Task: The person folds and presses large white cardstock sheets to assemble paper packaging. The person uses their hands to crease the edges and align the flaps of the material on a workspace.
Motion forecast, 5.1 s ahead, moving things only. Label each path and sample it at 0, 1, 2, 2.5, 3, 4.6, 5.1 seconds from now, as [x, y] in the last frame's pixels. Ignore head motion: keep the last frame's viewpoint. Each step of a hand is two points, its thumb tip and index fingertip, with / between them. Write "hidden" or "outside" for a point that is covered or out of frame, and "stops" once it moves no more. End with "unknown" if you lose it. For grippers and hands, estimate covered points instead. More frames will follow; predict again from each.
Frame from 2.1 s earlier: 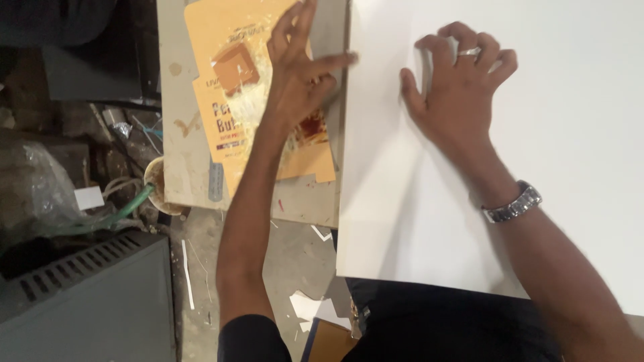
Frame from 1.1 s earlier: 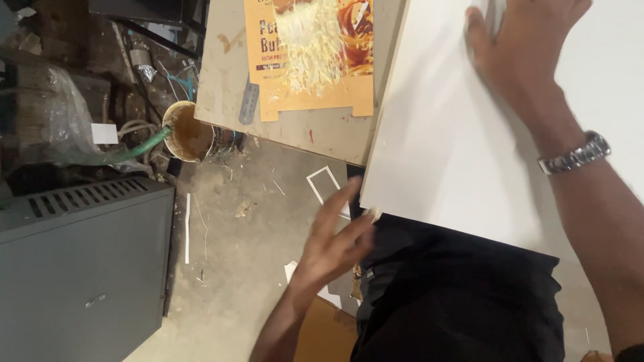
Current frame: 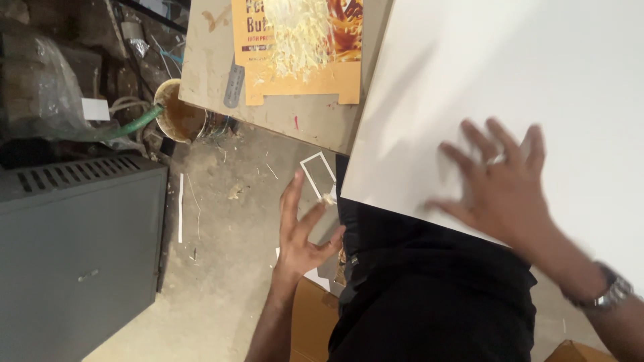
large white cardstock sheet: [513, 116] [525, 119] [525, 114] [538, 101] [541, 30] hidden hidden
large white cardstock sheet: hidden hidden hidden hidden [431, 176] [557, 53] [551, 51]
left hand: [341, 225]/[332, 207] [305, 180]/[254, 156] [304, 185]/[251, 161] [345, 166]/[304, 127] [383, 140]/[326, 110] [396, 205]/[393, 162] [396, 209]/[378, 154]
right hand: [431, 200]/[450, 147] [470, 219]/[464, 165] [439, 206]/[450, 168] [454, 212]/[460, 160] [447, 101]/[462, 48] unknown

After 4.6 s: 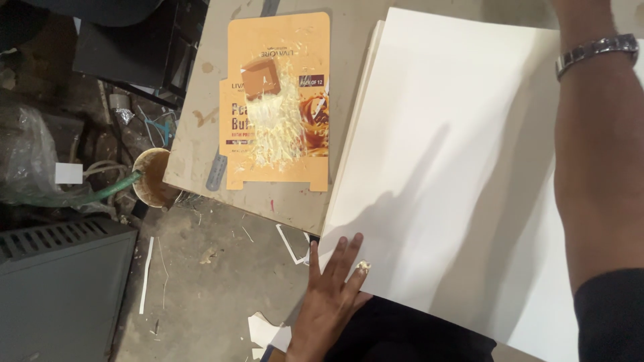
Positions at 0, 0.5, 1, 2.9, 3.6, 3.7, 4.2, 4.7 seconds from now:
large white cardstock sheet: [503, 181] [499, 179] [506, 202] [481, 202] [450, 177] stops
left hand: [374, 295]/[369, 265] [374, 297]/[355, 258] [370, 306]/[355, 253] [334, 277]/[330, 234] [258, 184]/[246, 170] [257, 174]/[245, 165] [234, 177]/[232, 171] [241, 185]/[242, 187]

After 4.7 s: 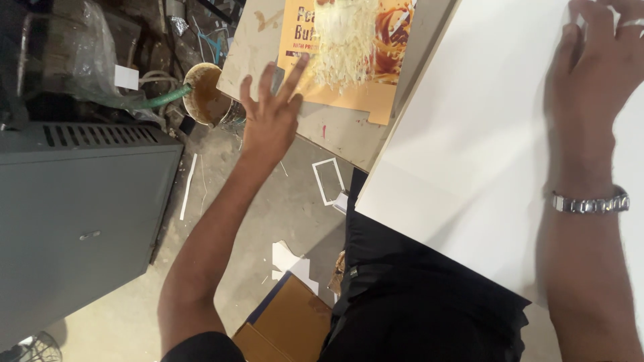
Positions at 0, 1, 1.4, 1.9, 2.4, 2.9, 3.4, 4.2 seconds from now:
left hand: [285, 111]/[286, 114] [272, 54]/[281, 44] [260, 61]/[286, 61] [275, 73]/[283, 56] [317, 60]/[313, 26] [324, 57]/[319, 23] [308, 69]/[305, 51] [450, 8]/outside
right hand: [579, 51]/[573, 29] [581, 48]/[580, 21] [578, 51]/[585, 27] [566, 58]/[570, 29] [562, 56]/[559, 33] [564, 55]/[560, 33] [559, 56]/[565, 30] [544, 50]/[573, 19]

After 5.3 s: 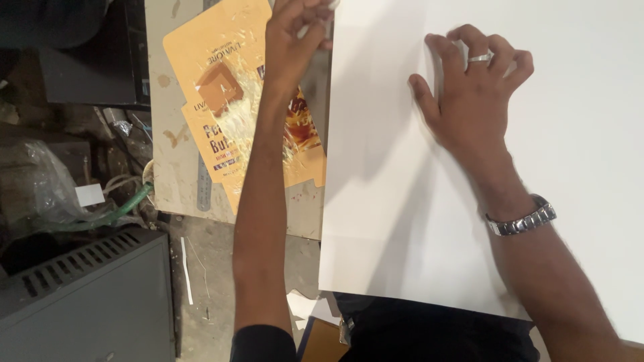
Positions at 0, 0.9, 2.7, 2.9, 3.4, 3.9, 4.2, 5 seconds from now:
left hand: [323, 26]/[331, 12] [328, 1]/[332, 2] [297, 281]/[312, 287] [301, 295]/[312, 308] [286, 249]/[299, 244] unknown

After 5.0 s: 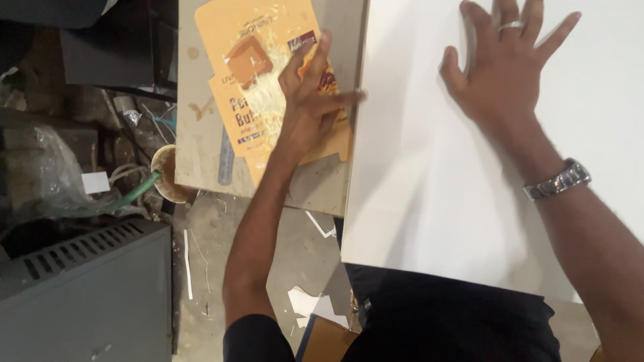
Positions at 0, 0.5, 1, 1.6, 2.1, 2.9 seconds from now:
large white cardstock sheet: [508, 131] [508, 131] [508, 131] [518, 131] [519, 124] outside
left hand: [347, 97]/[362, 99] [340, 241]/[351, 240] [335, 277]/[343, 275] [416, 306]/[427, 236] [460, 325]/[476, 308] [355, 255]/[326, 239]
right hand: [449, 53]/[469, 12] [472, 64]/[481, 57] [482, 74]/[483, 76] [454, 291]/[454, 217] [467, 281]/[461, 238] [435, 40]/outside

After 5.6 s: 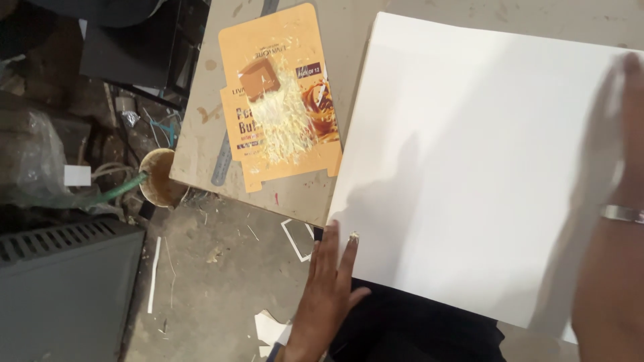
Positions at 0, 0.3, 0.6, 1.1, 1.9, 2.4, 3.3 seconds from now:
large white cardstock sheet: [498, 171] [505, 180] [502, 185] [506, 179] stops
left hand: [369, 290]/[354, 237] [355, 280]/[337, 231] [347, 281]/[332, 228] [353, 280]/[333, 218] [377, 39]/[377, 12] [363, 49]/[371, 34] [356, 78]/[366, 71]

